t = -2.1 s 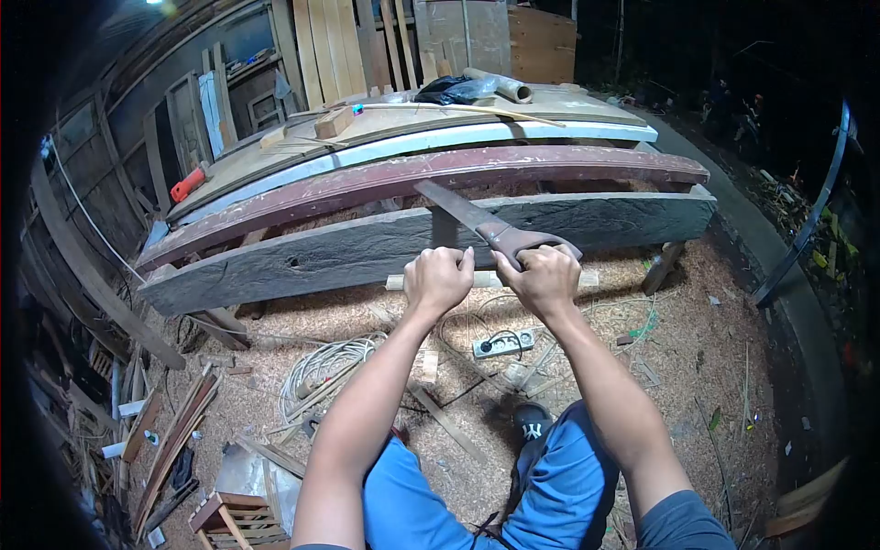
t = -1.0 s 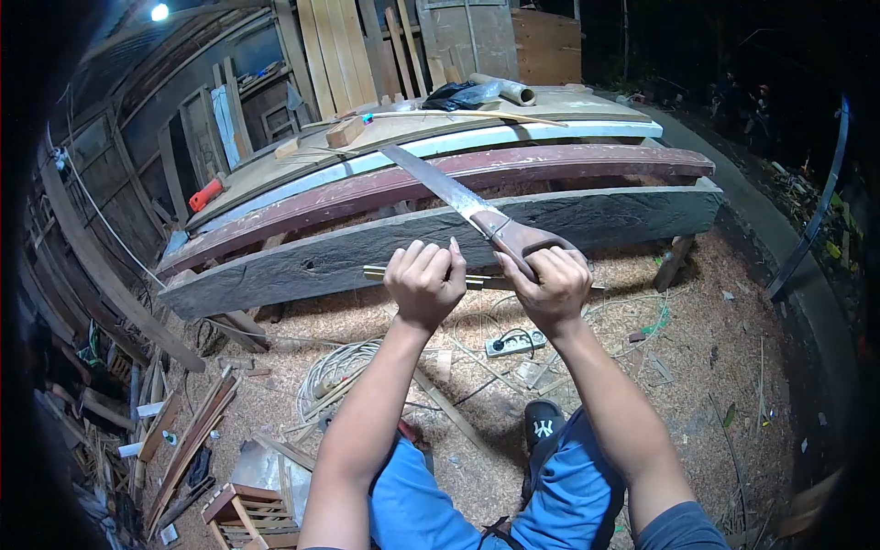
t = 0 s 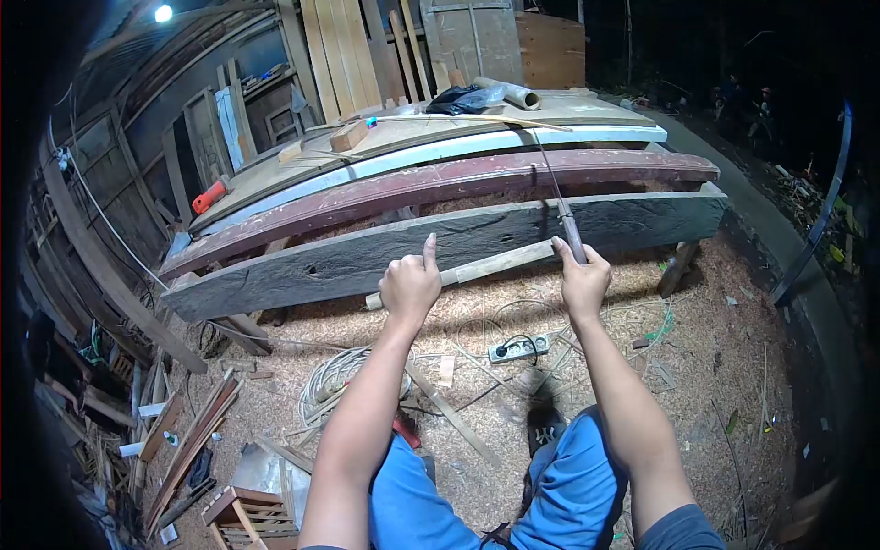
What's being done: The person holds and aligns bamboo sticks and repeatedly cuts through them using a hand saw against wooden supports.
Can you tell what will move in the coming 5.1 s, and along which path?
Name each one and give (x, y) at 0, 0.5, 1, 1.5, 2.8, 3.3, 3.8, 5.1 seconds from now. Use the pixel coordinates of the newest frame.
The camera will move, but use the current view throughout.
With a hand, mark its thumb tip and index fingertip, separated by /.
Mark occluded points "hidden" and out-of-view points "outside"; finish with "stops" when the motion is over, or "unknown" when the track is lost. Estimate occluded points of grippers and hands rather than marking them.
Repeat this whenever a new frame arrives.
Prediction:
hand saw with brown handle: (560, 198) (559, 200) (561, 201) (563, 201) (479, 221) (468, 224) (462, 235) (455, 218)
bunch of flat bamboo sticks: (463, 274) (476, 274) (477, 275) (478, 274) (454, 208) (452, 205) (454, 212) (450, 214)
left hand: (432, 235)/(423, 266) (459, 246)/(446, 271) (464, 253)/(447, 273) (464, 256)/(449, 273) (441, 196)/(428, 210) (437, 193)/(430, 201) (435, 196)/(429, 205) (429, 197)/(428, 208)

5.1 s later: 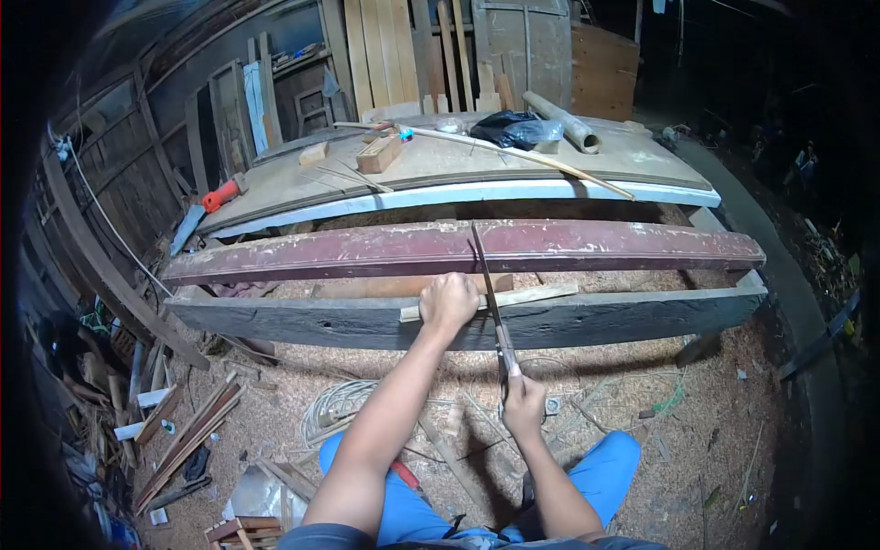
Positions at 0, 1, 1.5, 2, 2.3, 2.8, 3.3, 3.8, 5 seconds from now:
hand saw with brown handle: (496, 316) (521, 376) (523, 369) (515, 363) (513, 366) (506, 363) (507, 362) (515, 352) (526, 323)
right hand: (513, 373)/(510, 398) (543, 426)/(532, 452) (545, 421)/(534, 447) (534, 410)/(529, 434) (533, 417)/(527, 441) (522, 416)/(519, 440) (526, 412)/(521, 438) (539, 402)/(532, 426) (553, 390)/(544, 412)

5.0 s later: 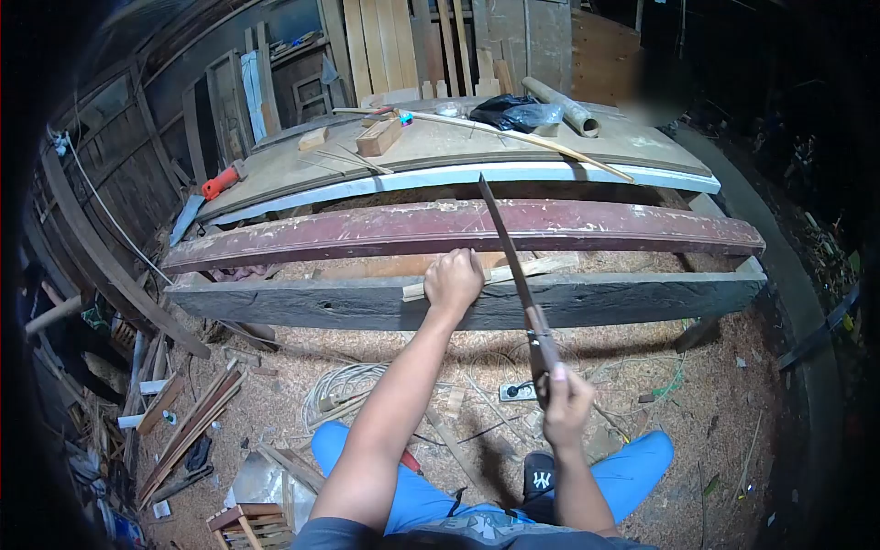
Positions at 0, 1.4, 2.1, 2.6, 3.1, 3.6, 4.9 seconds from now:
hand saw with brown handle: (527, 297) (502, 316) (513, 331) (513, 330) (511, 329) (520, 300) (516, 233)
bunch of flat bamboo sticks: (491, 275) (491, 278) (487, 277) (492, 275) (490, 275) (496, 242) (497, 214)
left hand: (473, 249)/(466, 259) (473, 255)/(467, 261) (472, 248)/(466, 259) (482, 263)/(468, 266) (485, 281)/(470, 269) (491, 247)/(476, 237) (480, 194)/(474, 209)
right hand: (555, 364)/(545, 387) (517, 371)/(513, 392) (534, 383)/(527, 410) (534, 380)/(530, 403) (531, 382)/(525, 405) (539, 356)/(534, 379) (548, 256)/(550, 282)

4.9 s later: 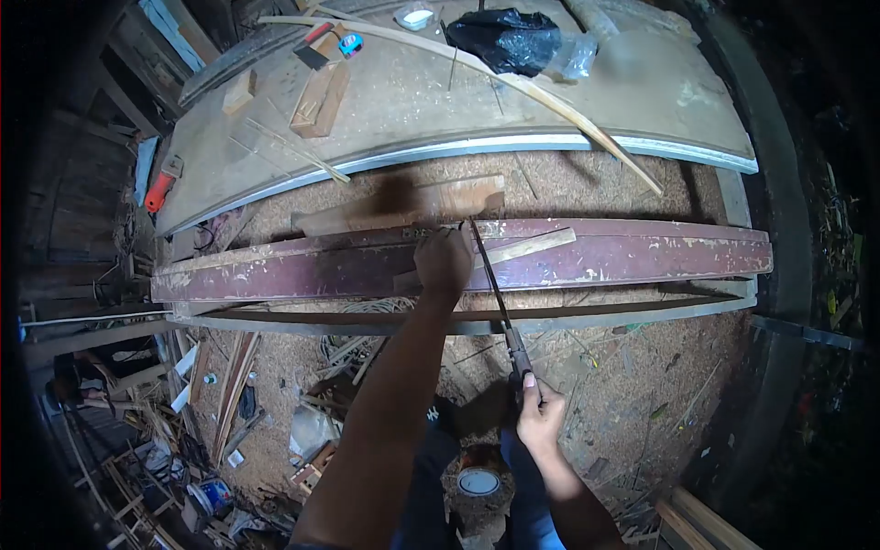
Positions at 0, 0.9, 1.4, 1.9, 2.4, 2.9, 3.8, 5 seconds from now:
hand saw with brown handle: (503, 315) (498, 288) (493, 290) (493, 292) (487, 274) (499, 308) (517, 287) (507, 320)
right hand: (526, 375)/(523, 395) (519, 340)/(517, 363) (510, 335)/(508, 366) (513, 337)/(511, 366) (507, 319)/(506, 351) (519, 359)/(520, 387) (537, 338)/(530, 367) (532, 365)/(529, 398)

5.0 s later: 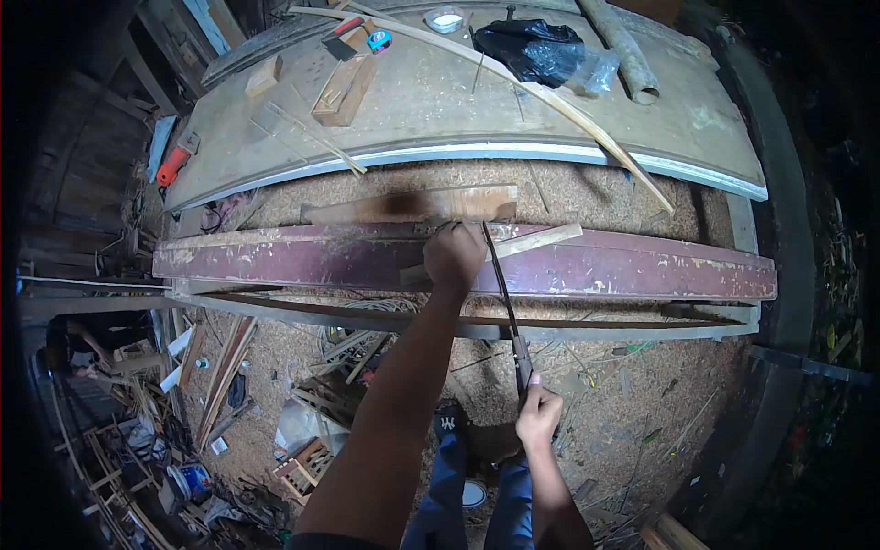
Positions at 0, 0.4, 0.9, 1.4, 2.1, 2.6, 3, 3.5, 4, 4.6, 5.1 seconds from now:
hand saw with brown handle: (513, 324) (526, 311) (508, 308) (499, 276) (500, 301) (507, 315) (533, 317) (532, 392) (530, 405) (543, 415) (644, 481)
bunch of flat bamboo sticks: (492, 252) (493, 251) (494, 251) (493, 251) (494, 264) (494, 254) (495, 255) (495, 260) (494, 260) (494, 276) (615, 339)
left hand: (468, 216)/(464, 233) (468, 219)/(466, 236) (466, 221)/(463, 235) (465, 219)/(464, 236) (471, 221)/(470, 238) (471, 218)/(470, 235) (471, 221)/(470, 235) (479, 265)/(469, 247) (470, 263)/(460, 251) (468, 279)/(462, 267) (582, 352)/(580, 319)
right hand: (535, 372)/(529, 406) (544, 368)/(536, 397) (527, 360)/(521, 391) (527, 329)/(525, 366) (510, 354)/(503, 386) (522, 370)/(515, 401) (546, 379)/(528, 410) (544, 450)/(526, 473) (541, 459)/(519, 480) (551, 474)/(526, 495) (642, 534)/outside

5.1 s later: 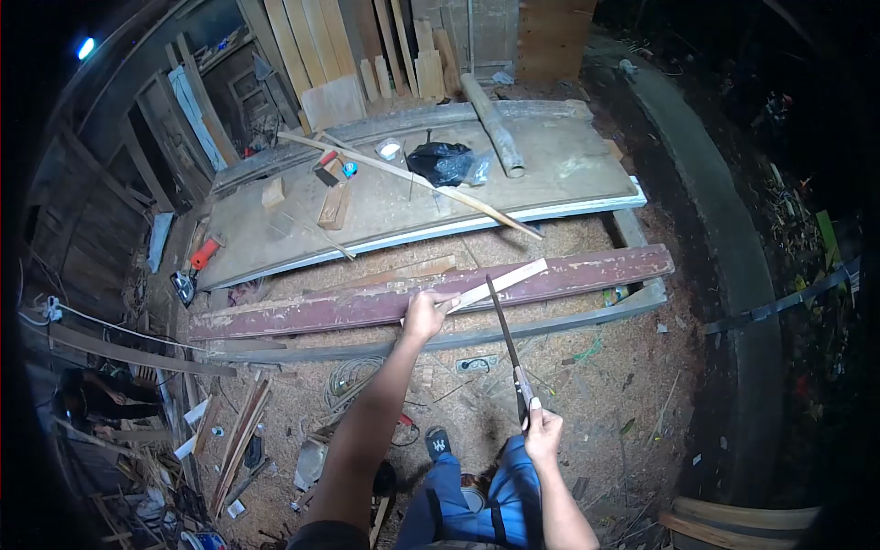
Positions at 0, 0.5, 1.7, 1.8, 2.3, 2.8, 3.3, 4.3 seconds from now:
hand saw with brown handle: (514, 359) (651, 290) (641, 241) (645, 240) (642, 253) (601, 303) (531, 377) (421, 433)
bunch of flat bamboo sticks: (473, 294) (575, 300) (623, 318) (624, 316) (630, 326) (593, 356) (508, 413) (410, 467)
left hand: (457, 301)/(455, 289) (555, 300)/(545, 294) (607, 317)/(589, 316) (605, 318)/(591, 314) (612, 325)/(599, 323) (581, 357)/(568, 355) (499, 387)/(481, 419) (354, 440)/(363, 458)
right hand: (535, 397)/(524, 424) (644, 352)/(647, 354) (665, 306)/(670, 296) (669, 305)/(675, 296) (674, 313)/(676, 309) (641, 340)/(647, 337) (547, 397)/(568, 365) (447, 459)/(460, 398)

